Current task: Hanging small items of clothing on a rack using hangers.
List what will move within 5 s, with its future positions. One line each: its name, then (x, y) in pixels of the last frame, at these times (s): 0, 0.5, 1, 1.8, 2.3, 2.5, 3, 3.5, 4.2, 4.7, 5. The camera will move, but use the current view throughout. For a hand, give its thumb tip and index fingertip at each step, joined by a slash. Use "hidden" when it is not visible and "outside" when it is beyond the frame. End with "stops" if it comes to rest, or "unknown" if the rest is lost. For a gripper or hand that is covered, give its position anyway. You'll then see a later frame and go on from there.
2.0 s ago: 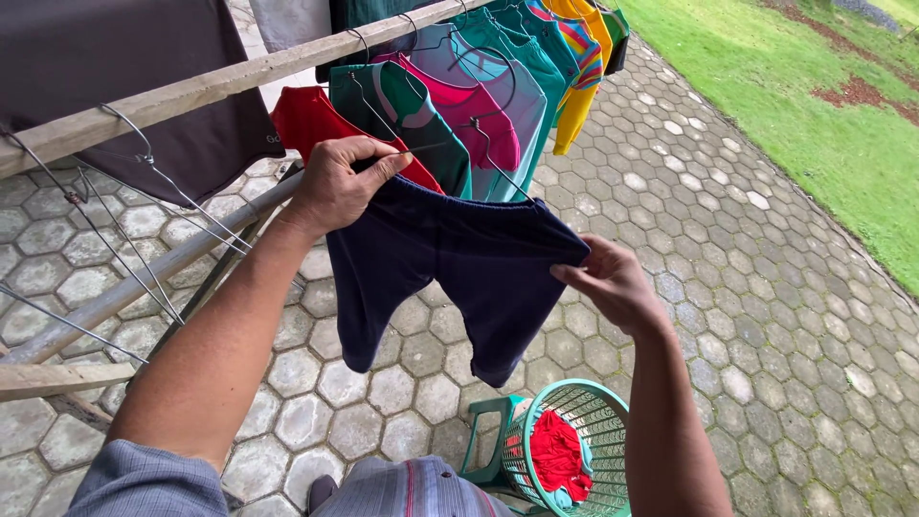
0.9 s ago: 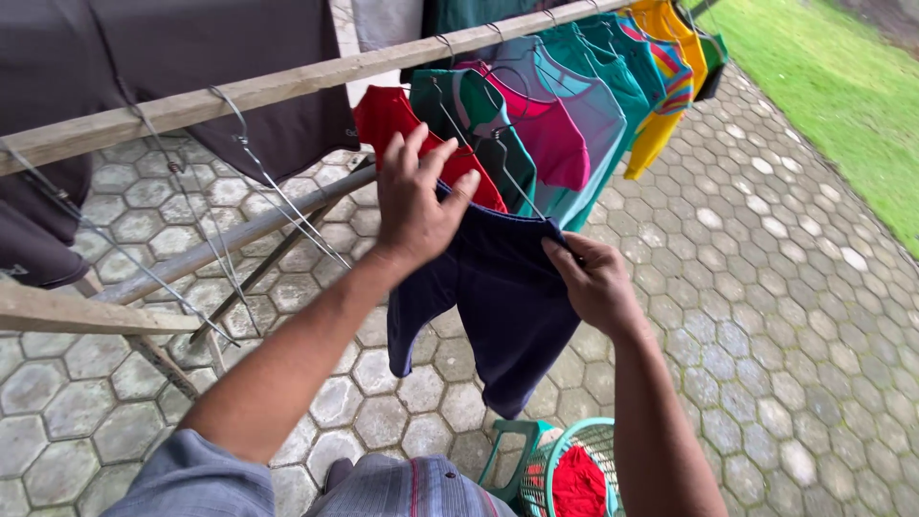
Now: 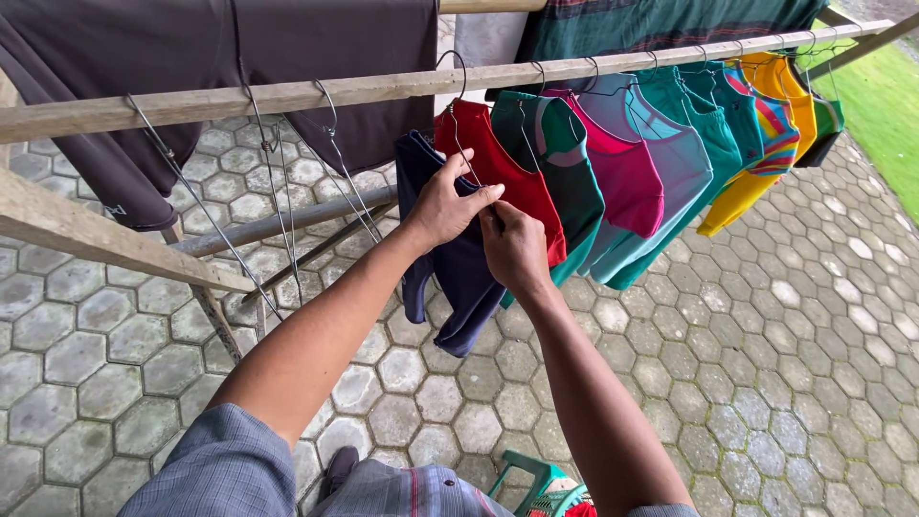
small navy pants: (454, 261) (452, 269) (451, 266) (451, 267) (449, 265) (449, 266) (446, 267) (445, 267) (402, 208) stops
left hand: (500, 190)/(469, 150) (482, 199)/(458, 160) (481, 203)/(464, 193) (477, 205)/(460, 199) (475, 207)/(459, 192) (475, 207)/(457, 185) (473, 208)/(459, 188) (473, 208)/(460, 191) (504, 216)/(497, 204) (625, 422)/(620, 414) (617, 474)/(610, 459)
right hand: (482, 212)/(486, 210) (470, 222)/(472, 216) (471, 229)/(472, 216) (472, 232)/(472, 219) (475, 234)/(478, 220) (475, 235)/(478, 220) (478, 237)/(479, 225) (478, 236)/(479, 225) (493, 253)/(497, 234) (623, 413)/(629, 408) (641, 484)/(645, 485)

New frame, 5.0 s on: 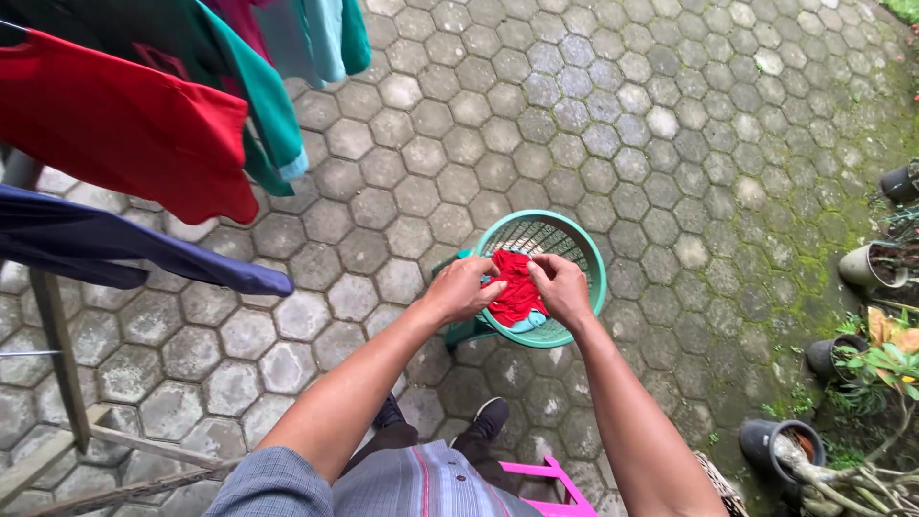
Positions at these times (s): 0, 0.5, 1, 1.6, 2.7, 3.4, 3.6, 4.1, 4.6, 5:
small red pants: (514, 287) (514, 287) (493, 277) (503, 274) (507, 272) (528, 263) (522, 266) (434, 324) (331, 303) (318, 285)
left hand: (504, 287)/(494, 276) (498, 304)/(485, 288) (501, 333)/(473, 296) (493, 292)/(484, 266) (514, 242)/(514, 243) (545, 197)/(549, 186) (537, 207)/(545, 163) (410, 271)/(424, 198) (234, 250)/(219, 253) (221, 257)/(202, 273)
right hand: (529, 266)/(533, 260) (507, 296)/(514, 285) (492, 296)/(498, 270) (522, 266)/(524, 269) (551, 258)/(550, 253) (564, 256)/(557, 238) (571, 241)/(552, 219) (438, 277)/(436, 242) (417, 225)/(414, 206) (387, 203)/(377, 200)

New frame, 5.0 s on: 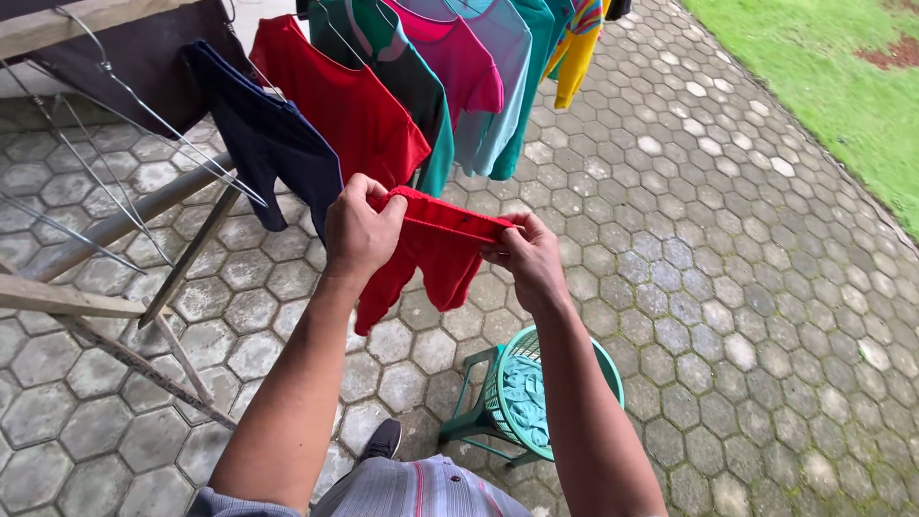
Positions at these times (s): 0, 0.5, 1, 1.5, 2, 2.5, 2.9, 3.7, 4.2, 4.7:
small red pants: (434, 251) (449, 277) (411, 302) (347, 302) (349, 300) (352, 305) (348, 316) (373, 337) (345, 321) (361, 299)
left hand: (400, 194)/(381, 199) (400, 223)/(387, 233) (401, 224)/(402, 225) (363, 242)/(360, 238) (359, 233)/(357, 229) (356, 253)/(354, 251) (362, 252)/(362, 251) (354, 261)/(371, 269) (346, 276)/(337, 270) (353, 258)/(348, 254)
right hand: (506, 226)/(499, 222) (512, 236)/(509, 233) (454, 279)/(457, 276) (402, 254)/(394, 249) (363, 257)/(366, 249) (400, 261)/(393, 256) (401, 267)/(385, 259) (401, 283)/(388, 277) (395, 256)/(388, 255) (391, 255)/(381, 250)

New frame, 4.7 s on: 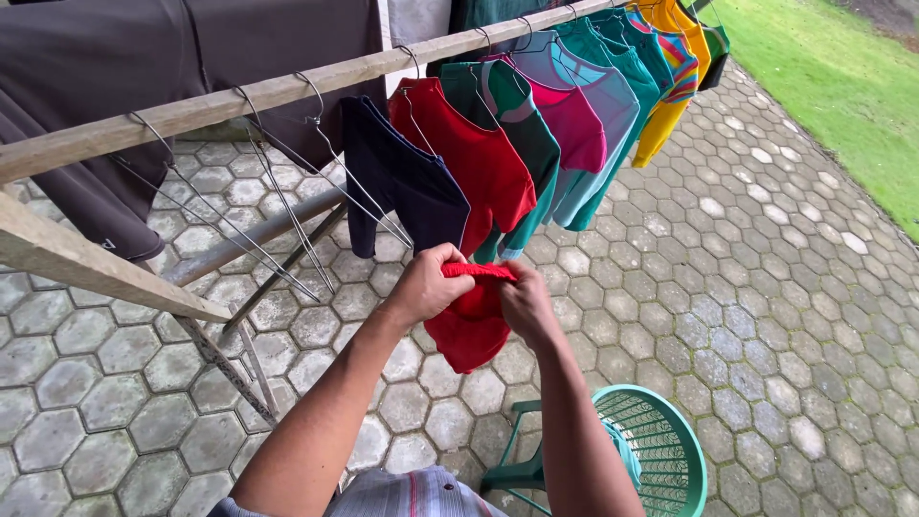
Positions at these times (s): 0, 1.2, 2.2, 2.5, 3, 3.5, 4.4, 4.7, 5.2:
small red pants: (468, 319) (452, 331) (465, 344) (456, 338) (462, 337) (467, 330) (466, 329) (467, 334) (475, 329)
left hand: (470, 279)/(463, 275) (464, 272)/(469, 276) (477, 284)/(477, 279) (452, 310)/(451, 295) (468, 280)/(474, 274) (458, 299)/(456, 288) (471, 299)/(462, 288) (445, 296)/(453, 279) (476, 298)/(470, 288)
right hand: (498, 280)/(486, 274) (480, 302)/(472, 293) (483, 314)/(476, 305) (501, 296)/(485, 287) (475, 311)/(471, 292) (507, 290)/(493, 282) (500, 302)/(491, 289) (486, 301)/(476, 282) (500, 303)/(488, 290)

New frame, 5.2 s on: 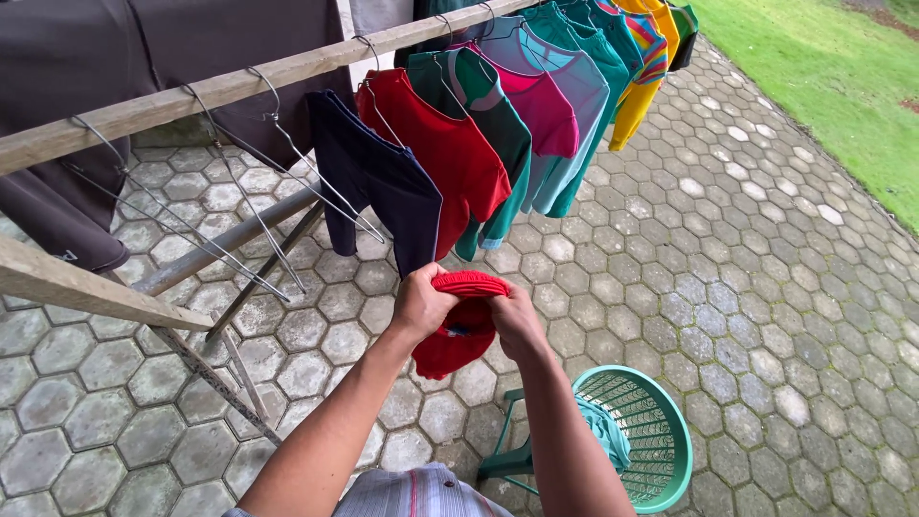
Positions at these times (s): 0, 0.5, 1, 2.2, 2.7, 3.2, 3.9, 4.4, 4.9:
small red pants: (459, 323) (449, 340) (462, 331) (445, 329) (459, 314) (446, 306) (454, 318) (450, 322) (439, 305)
left hand: (458, 292)/(452, 282) (436, 291)/(448, 282) (461, 302)/(451, 288) (428, 285)/(430, 284) (447, 291)/(439, 290) (444, 269)/(436, 273) (442, 287)/(454, 267) (441, 286)/(459, 284) (440, 275)/(455, 263)
right hand: (483, 295)/(470, 284) (468, 311)/(466, 296) (486, 293)/(478, 278) (459, 307)/(461, 297) (481, 298)/(474, 281) (464, 304)/(468, 276) (475, 287)/(461, 280) (477, 283)/(456, 280) (503, 262)/(494, 270)

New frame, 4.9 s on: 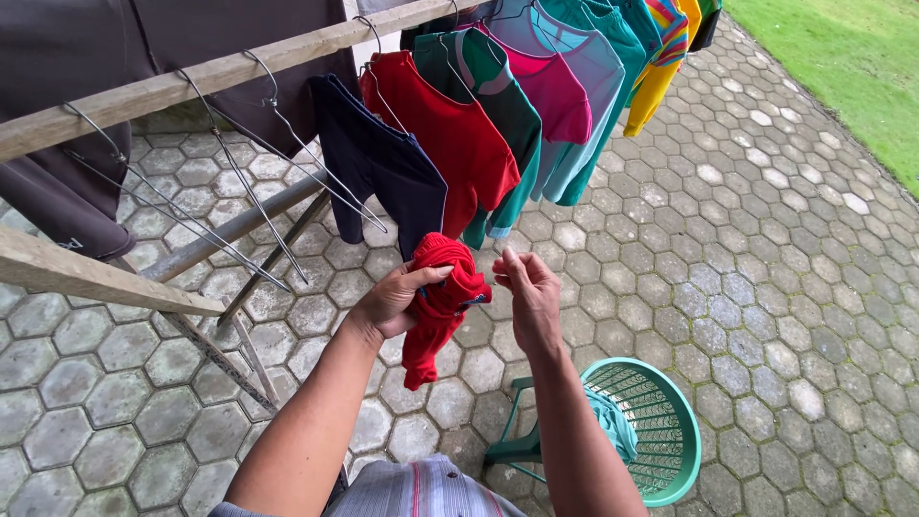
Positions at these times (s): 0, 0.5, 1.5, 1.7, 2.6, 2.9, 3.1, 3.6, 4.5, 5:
small red pants: (442, 299) (437, 293) (458, 291) (470, 278) (464, 306) (443, 298) (438, 303) (424, 321) (429, 336) (431, 333)
left hand: (443, 268)/(458, 257) (435, 256)/(445, 257) (446, 250)/(456, 250) (427, 240)/(436, 242) (465, 255)/(471, 263) (396, 246)/(407, 249) (404, 247)/(416, 255) (440, 257)/(445, 277) (441, 253)/(445, 274) (431, 250)/(435, 265)
right hand: (509, 255)/(499, 263) (510, 248)/(496, 248) (495, 267)/(489, 269) (559, 245)/(551, 248) (493, 274)/(485, 272) (540, 268)/(532, 262) (524, 284)/(518, 277) (458, 296)/(454, 283) (458, 306)/(457, 287) (477, 298)/(475, 303)

